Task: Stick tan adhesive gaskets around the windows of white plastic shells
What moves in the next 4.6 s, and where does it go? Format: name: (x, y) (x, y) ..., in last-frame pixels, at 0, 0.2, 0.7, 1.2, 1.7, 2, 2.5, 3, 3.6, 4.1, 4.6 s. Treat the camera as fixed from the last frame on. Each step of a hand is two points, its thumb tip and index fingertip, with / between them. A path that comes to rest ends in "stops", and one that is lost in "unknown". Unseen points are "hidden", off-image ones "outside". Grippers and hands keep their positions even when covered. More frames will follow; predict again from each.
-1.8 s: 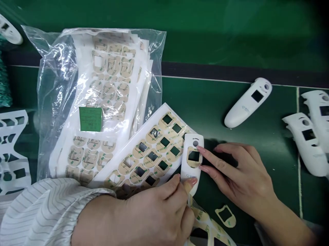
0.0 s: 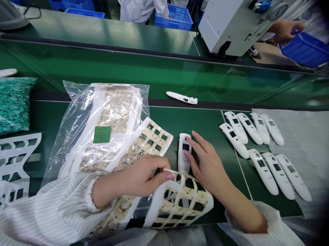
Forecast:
sheet of tan gaskets: (180, 200) (182, 199) (176, 200) (173, 201) (173, 201) (173, 203) (175, 201) (177, 200) (181, 205) (191, 198) (191, 198)
tan adhesive gasket: hidden hidden hidden hidden hidden (187, 185) (189, 195) (208, 193) (188, 155) (185, 150) (184, 151)
left hand: (175, 174)/(168, 181) (173, 175)/(173, 180) (177, 177)/(178, 177) (181, 185)/(178, 176) (181, 187)/(179, 175) (182, 191)/(182, 180) (184, 204)/(182, 187) (181, 199)/(179, 187) (174, 192)/(176, 196) (174, 199)/(183, 189) (174, 199)/(180, 191)
right hand: (187, 152)/(186, 140) (200, 171)/(189, 167) (184, 187)/(181, 178) (189, 179)/(187, 179) (190, 177)/(189, 177) (194, 181)/(193, 186) (199, 194)/(203, 202) (209, 199)/(218, 204) (190, 152)/(192, 152) (186, 144)/(191, 149) (184, 145)/(191, 151)

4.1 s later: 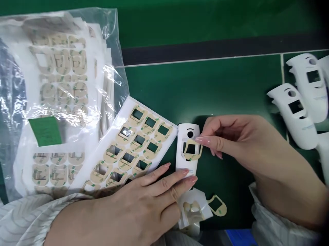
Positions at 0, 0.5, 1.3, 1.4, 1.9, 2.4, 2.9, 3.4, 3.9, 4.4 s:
white plastic shell: (187, 153) (186, 153) (186, 152) (186, 152) (187, 154) (192, 153) (194, 153) stops
tan adhesive gasket: (192, 150) (189, 150) (187, 150) (187, 150) (189, 150) (194, 150) (198, 150) (198, 153) stops
left hand: (169, 221)/(184, 202) (170, 220)/(180, 202) (171, 225)/(179, 203) (172, 225)/(179, 203) (174, 217)/(181, 197) (175, 204)/(176, 192) (177, 206)/(178, 189) (177, 211)/(180, 187) (177, 212)/(186, 189) (177, 214)/(192, 187)
right hand: (193, 141)/(204, 145) (190, 142)/(203, 147) (189, 143)/(203, 146) (189, 143)/(203, 147) (187, 141)/(201, 146) (193, 143)/(204, 146) (200, 145)/(212, 146) (198, 148)/(210, 149) (198, 150)/(211, 151) (196, 147)/(208, 150)

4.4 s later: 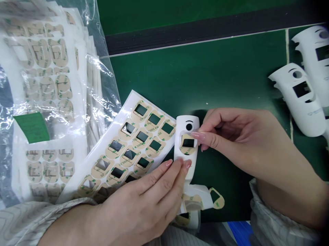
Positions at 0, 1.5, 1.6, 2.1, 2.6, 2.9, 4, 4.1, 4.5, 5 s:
white plastic shell: (187, 147) (184, 147) (184, 147) (180, 148) (173, 145) (174, 145) hidden hidden hidden hidden
sheet of tan gaskets: (194, 204) (194, 204) (194, 204) (194, 204) (194, 204) (194, 204) outside (183, 243) (167, 227) outside
tan adhesive gasket: (188, 143) (187, 143) (187, 143) (185, 142) (186, 142) (186, 142) (197, 101) (199, 29) hidden hidden
left hand: (171, 207)/(186, 180) (178, 199)/(188, 177) (178, 197)/(188, 176) (178, 199)/(186, 178) (179, 199)/(188, 179) (181, 201)/(182, 184) (175, 244)/(185, 222) (174, 231)/(180, 220) (180, 197)/(177, 186) unknown
right hand: (187, 138)/(201, 141) (188, 133)/(197, 138) (189, 132)/(198, 138) (193, 129)/(195, 125) (206, 150)/(196, 130) (196, 159)/(186, 136) (189, 76)/(198, 72) outside/(206, 15) (205, 226)/(202, 167) outside

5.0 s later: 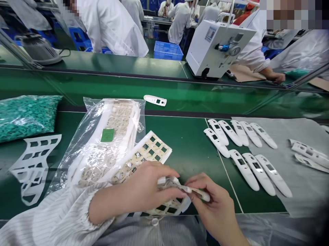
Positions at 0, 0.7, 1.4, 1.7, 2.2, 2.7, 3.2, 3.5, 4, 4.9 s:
sheet of tan gaskets: (172, 196) (187, 217) (191, 203) (191, 198) (186, 195) (184, 193) (181, 195) (176, 195) (178, 195) (175, 187)
left hand: (185, 198)/(181, 180) (181, 199)/(186, 202) (194, 186)/(195, 192) (191, 180)/(192, 185) (196, 177)/(191, 177) (190, 165)/(190, 170) (184, 165)/(185, 170) (182, 165)/(182, 171) (183, 167)/(186, 170) (179, 162)/(179, 159)
right hand: (185, 190)/(189, 194) (201, 203)/(201, 204) (207, 189)/(206, 189) (206, 186)/(206, 186) (205, 177)/(202, 175) (201, 173)/(200, 170) (197, 175)/(193, 175) (196, 177)/(191, 177) (190, 181)/(190, 181) (196, 193)/(198, 192)

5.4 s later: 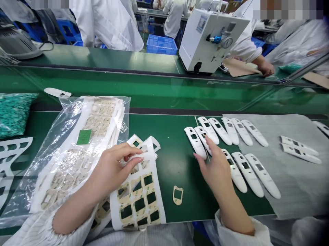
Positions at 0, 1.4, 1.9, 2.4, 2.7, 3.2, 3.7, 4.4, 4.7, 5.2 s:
white plastic shell: (195, 142) (156, 170) (161, 172) (161, 172) (161, 171) (159, 171) stops
sheet of tan gaskets: (138, 193) (135, 205) (138, 201) (138, 199) (137, 199) (138, 200) (138, 201) stops
left hand: (142, 156)/(143, 153) (131, 191)/(133, 194) (133, 188)/(139, 194) (137, 184)/(139, 189) (137, 183)/(137, 189) (137, 184)/(137, 190) (136, 186)/(136, 190) (136, 187)/(135, 192) (136, 186)/(134, 191) (137, 189)/(133, 194)
right hand: (197, 152)/(206, 136) (155, 151)/(160, 156) (154, 153)/(160, 159) (155, 154)/(160, 157) (154, 154)/(159, 157) (154, 154)/(159, 158) (154, 154)/(159, 158) (154, 155)/(158, 157) (153, 155)/(158, 156) (157, 151)/(161, 152)

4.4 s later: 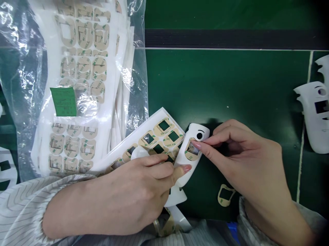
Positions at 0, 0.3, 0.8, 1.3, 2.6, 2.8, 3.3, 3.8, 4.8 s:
white plastic shell: (191, 154) (191, 155) (190, 155) (190, 156) (189, 165) (190, 186) hidden hidden (172, 216)
sheet of tan gaskets: (172, 214) (172, 214) (172, 215) (169, 217) (148, 238) outside hidden hidden hidden
tan adhesive gasket: (193, 150) (193, 150) (193, 150) (193, 150) (194, 163) (190, 187) (198, 236) (179, 227) (180, 217)
left hand: (169, 199)/(163, 190) (169, 199)/(162, 189) (170, 203)/(160, 194) (170, 199)/(160, 192) (165, 203)/(160, 198) (148, 205)/(148, 221) outside/(165, 244) unknown
right hand: (196, 143)/(206, 147) (194, 141)/(205, 146) (203, 136)/(214, 140) (196, 135)/(208, 134) (198, 143)/(195, 140) (204, 156)/(201, 150) unknown

